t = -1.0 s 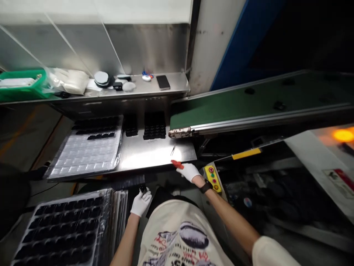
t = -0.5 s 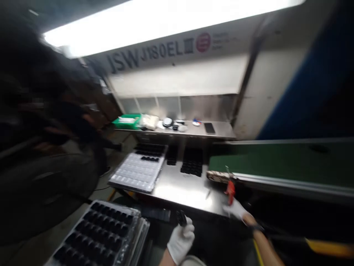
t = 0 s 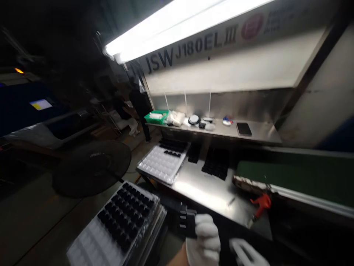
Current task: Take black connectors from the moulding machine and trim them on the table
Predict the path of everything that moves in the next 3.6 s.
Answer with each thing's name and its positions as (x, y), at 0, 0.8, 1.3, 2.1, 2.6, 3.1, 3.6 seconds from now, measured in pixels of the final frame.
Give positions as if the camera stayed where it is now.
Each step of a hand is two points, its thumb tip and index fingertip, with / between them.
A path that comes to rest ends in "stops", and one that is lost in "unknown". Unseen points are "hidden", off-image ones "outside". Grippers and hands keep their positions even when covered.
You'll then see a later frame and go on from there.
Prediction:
black plug connector: (189, 222) hidden hidden (222, 224) (256, 249) (257, 264) outside

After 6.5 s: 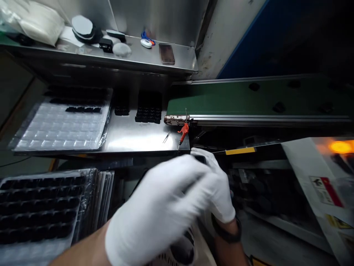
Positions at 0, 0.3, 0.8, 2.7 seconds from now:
black plug connector: hidden (193, 177) (180, 183) (143, 159)
left hand: (225, 192)/(224, 201) (176, 164)/(177, 170) (166, 185)/(169, 190) (141, 160)/(138, 169)

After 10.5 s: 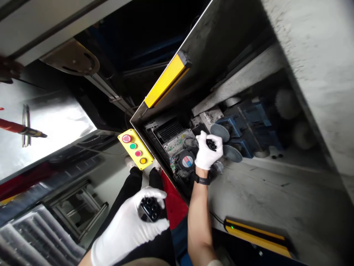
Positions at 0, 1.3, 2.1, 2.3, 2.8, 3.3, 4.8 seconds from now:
black plug connector: (151, 209) (153, 203) (140, 196) (139, 195) (136, 195) (136, 189) (135, 199)
left hand: (167, 216)/(159, 201) (168, 211)/(165, 195) (154, 199)/(154, 187) (151, 197)/(152, 186) (149, 201)/(148, 188) (149, 194)/(147, 185) (149, 204)/(148, 192)

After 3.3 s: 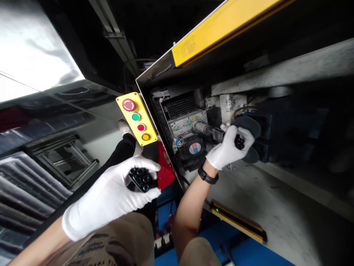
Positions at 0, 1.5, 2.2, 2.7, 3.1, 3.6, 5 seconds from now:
black plug connector: (141, 180) (139, 190) (134, 191) (144, 194) (133, 210) outside hidden
black plug connector: (239, 141) (231, 138) (237, 142) (239, 143) (184, 161) outside hidden
left hand: (156, 188)/(154, 175) (157, 200)/(154, 183) (151, 198)/(148, 186) (160, 200)/(157, 187) (148, 227)/(147, 200) outside outside
right hand: (233, 127)/(236, 132) (221, 138)/(224, 130) (233, 130)/(232, 133) (240, 129)/(235, 134) (173, 149)/(179, 144) outside outside

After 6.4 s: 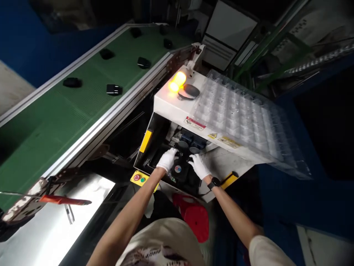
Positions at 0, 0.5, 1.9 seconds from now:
right hand: (190, 160)/(189, 156) (190, 161)/(188, 157) (185, 151)/(184, 150)

